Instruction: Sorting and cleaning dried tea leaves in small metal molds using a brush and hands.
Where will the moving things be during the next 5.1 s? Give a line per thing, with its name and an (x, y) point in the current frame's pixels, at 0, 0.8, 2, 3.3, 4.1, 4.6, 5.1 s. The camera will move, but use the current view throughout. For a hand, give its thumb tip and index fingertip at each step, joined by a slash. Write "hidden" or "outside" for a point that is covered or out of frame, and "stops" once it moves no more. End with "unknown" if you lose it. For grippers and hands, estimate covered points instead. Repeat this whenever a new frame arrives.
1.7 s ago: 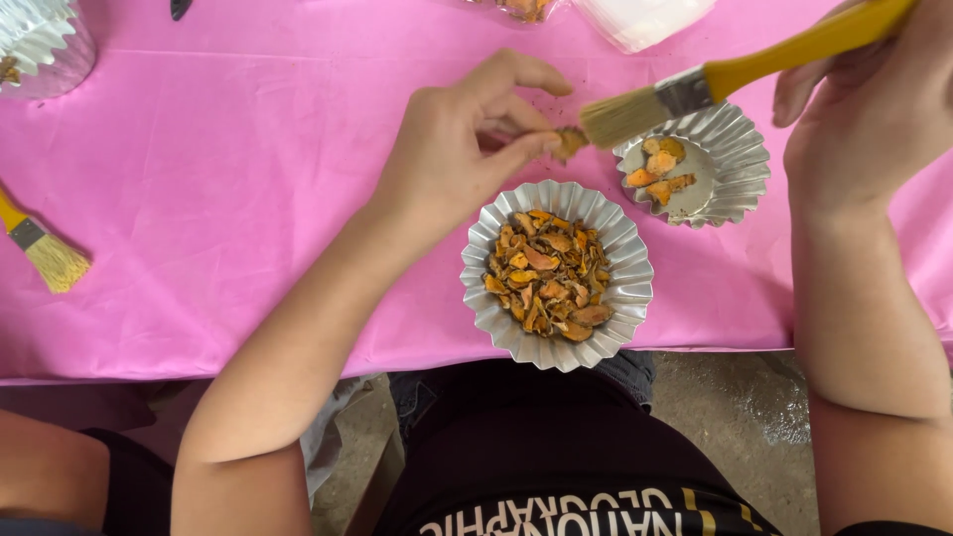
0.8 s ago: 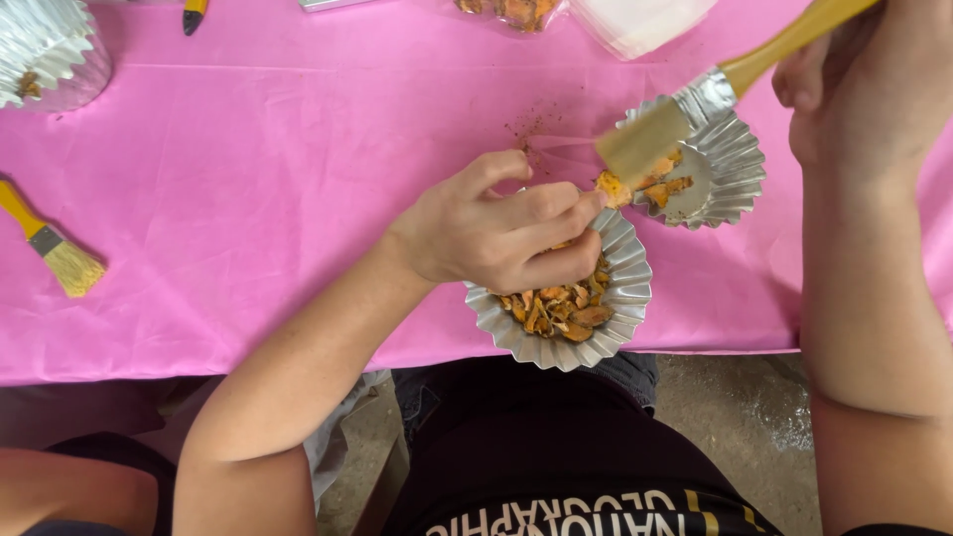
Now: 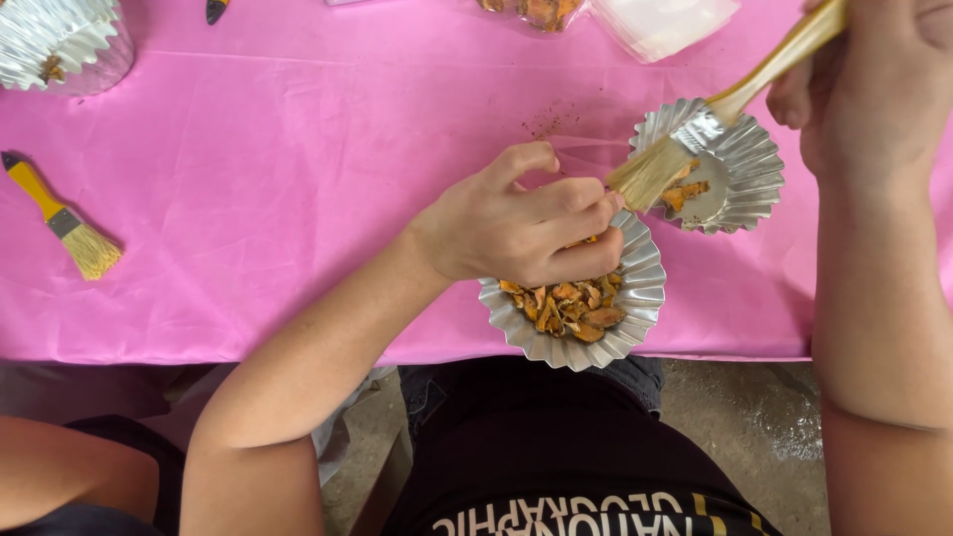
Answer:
yellow-handled paintbrush: (759, 80) (786, 62) hidden (798, 47) (711, 174) (746, 151) (726, 183)
round dried orange slice: (619, 194) (628, 190) (673, 203) stops
long curved dried orange slice: hidden hidden hidden (596, 243) (560, 182) (571, 181) (571, 176)
left hand: (612, 216)/(593, 235) (611, 202)/(595, 228) (631, 226)/(644, 226) (589, 252)/(615, 236) (567, 160)/(565, 165) (569, 154)/(566, 162) (570, 152)/(568, 163)
right hand: outside/(818, 26) outside/(856, 76) unknown

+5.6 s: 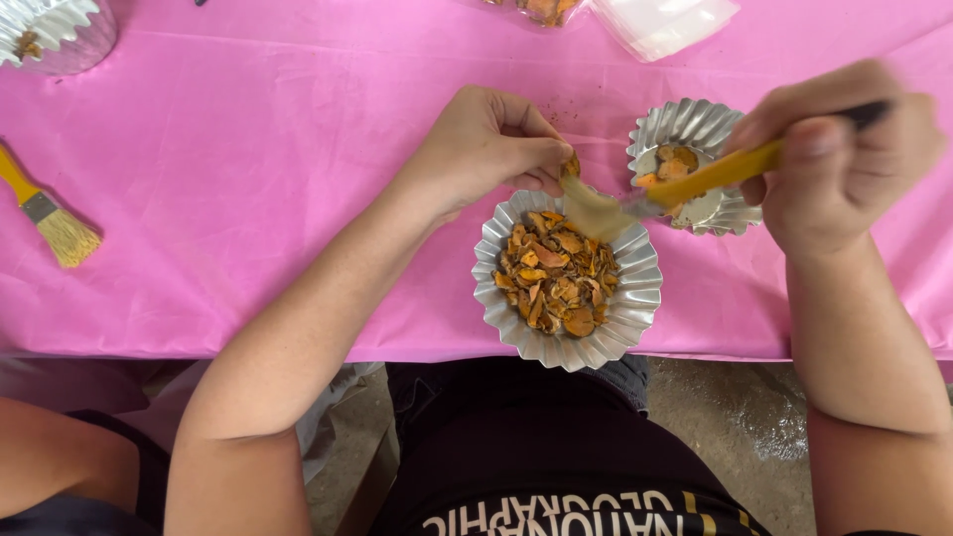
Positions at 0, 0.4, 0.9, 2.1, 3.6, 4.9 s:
yellow-handled paintbrush: (727, 170) (759, 172) (723, 161) (792, 88) (824, 84) (740, 164)
long curved dried orange slice: (570, 170) (574, 180) (570, 173) (628, 203) (599, 116) (580, 119)
left hand: (573, 152)/(569, 158) (575, 155)/(571, 165) (573, 159)/(567, 166) (633, 209)/(639, 227) (584, 98)/(590, 103) (557, 89)/(561, 90)
right hand: (838, 125)/(772, 127) (903, 131)/(820, 125) (828, 117)/(761, 115) outside/(889, 38) outside/(949, 79) (856, 252)/(795, 170)

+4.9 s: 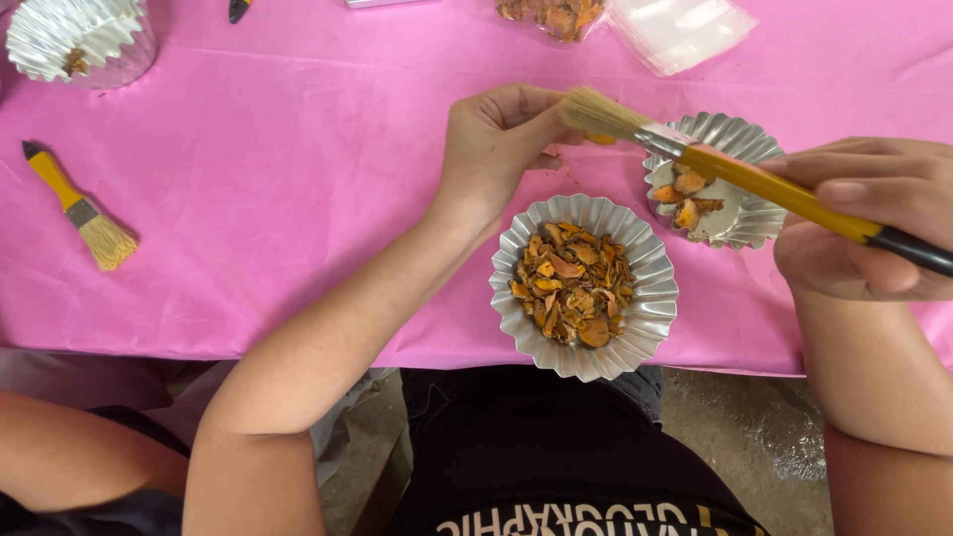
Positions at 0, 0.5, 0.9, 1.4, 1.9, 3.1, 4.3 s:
yellow-handled paintbrush: (756, 180) (770, 197) (750, 165) (765, 173) (767, 180) hidden hidden
long curved dried orange slice: (597, 134) (599, 123) (594, 147) (586, 134) (595, 159) (693, 225) (693, 225)
left hand: (575, 105)/(578, 106) (577, 104)/(584, 105) (588, 117)/(596, 121) (586, 115)/(593, 122) (603, 139)/(604, 148) (664, 143)/(713, 55) (572, 254)/(591, 251)
right hand: (874, 269)/(812, 187) (873, 247)/(799, 178) (904, 255)/(835, 175) (912, 199)/(827, 176) (857, 154)/(823, 170) unknown

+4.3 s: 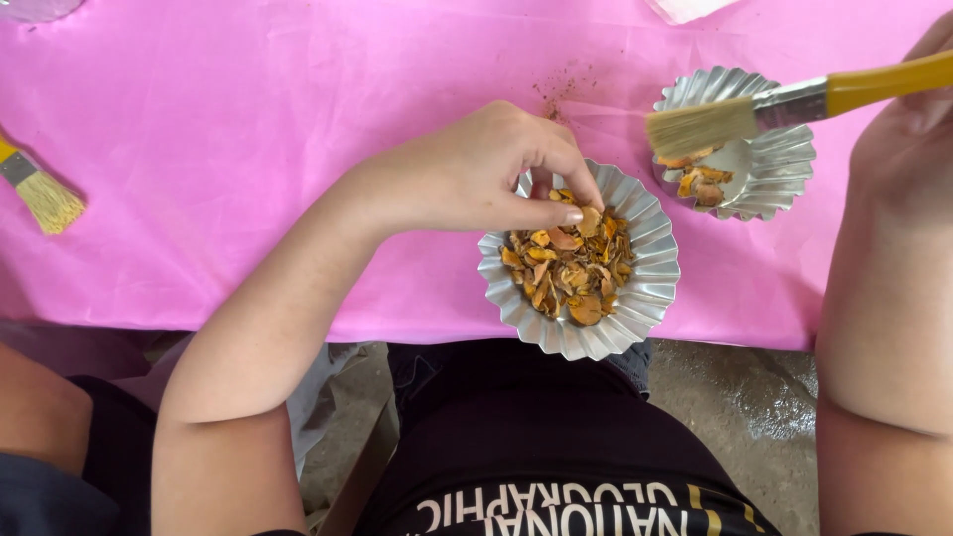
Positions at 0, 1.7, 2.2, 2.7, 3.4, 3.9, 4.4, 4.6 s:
yellow-handled paintbrush: hidden (909, 374) (814, 174) (801, 140) (836, 114) (832, 87) (824, 128) (858, 69)
small dried orange slice: (588, 220) (622, 148) (602, 168) (600, 153) (608, 151) (612, 149) (611, 150) (621, 144)
left hand: (577, 222)/(597, 218) (615, 171)/(617, 156) (606, 173)/(616, 146) (604, 162)/(617, 135) (605, 158)/(580, 109) (602, 157)/(578, 106) (597, 156)/(579, 102) (617, 152)/(592, 99)

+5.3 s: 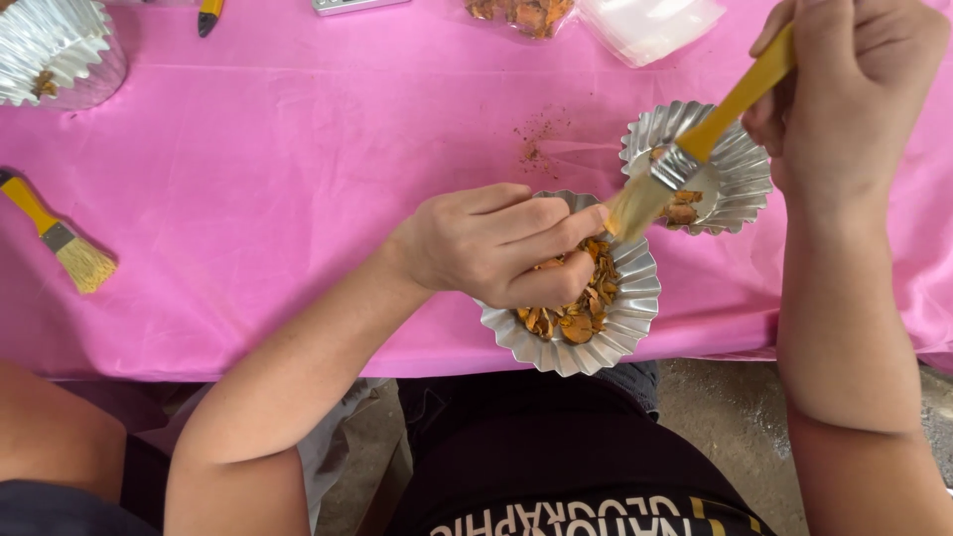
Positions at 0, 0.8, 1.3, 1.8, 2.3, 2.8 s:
yellow-handled paintbrush: (722, 116) (725, 111) (736, 135) (744, 154) (771, 150) (773, 126)
small dried orange slice: (612, 223) (619, 229) (613, 227) (576, 132) stops
left hand: (580, 230)/(569, 257) (583, 245)/(574, 265) (590, 248)/(579, 264) (559, 143)/(522, 113) (558, 141)/(513, 105) (557, 144)/(513, 109)
right hand: outside/(772, 61) outside/(804, 44) outside/(792, 72) (935, 193)/(852, 148) (951, 213)/(868, 156) (935, 169)/(840, 127)

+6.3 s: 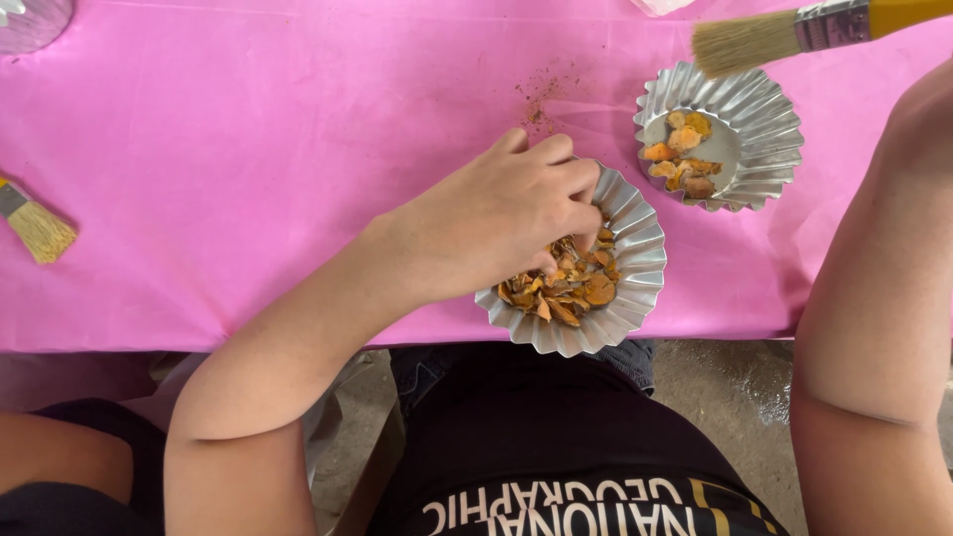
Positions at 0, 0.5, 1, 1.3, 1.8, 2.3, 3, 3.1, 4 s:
yellow-handled paintbrush: hidden hidden (835, 101) (739, 198) (706, 212) (726, 201) (747, 162) (770, 201) (779, 203)
flat dried orange-brown slice: hidden hidden (579, 212) (573, 189) (569, 187) (579, 197) (579, 204) (577, 201) (577, 195)
left hand: (550, 265)/(570, 251) (555, 275)/(553, 251) (580, 196)/(580, 202) (571, 171)/(571, 177) (571, 174)/(569, 177) (581, 183)/(577, 191) (571, 185)/(572, 201) (574, 183)/(573, 198) (569, 186)/(578, 196)

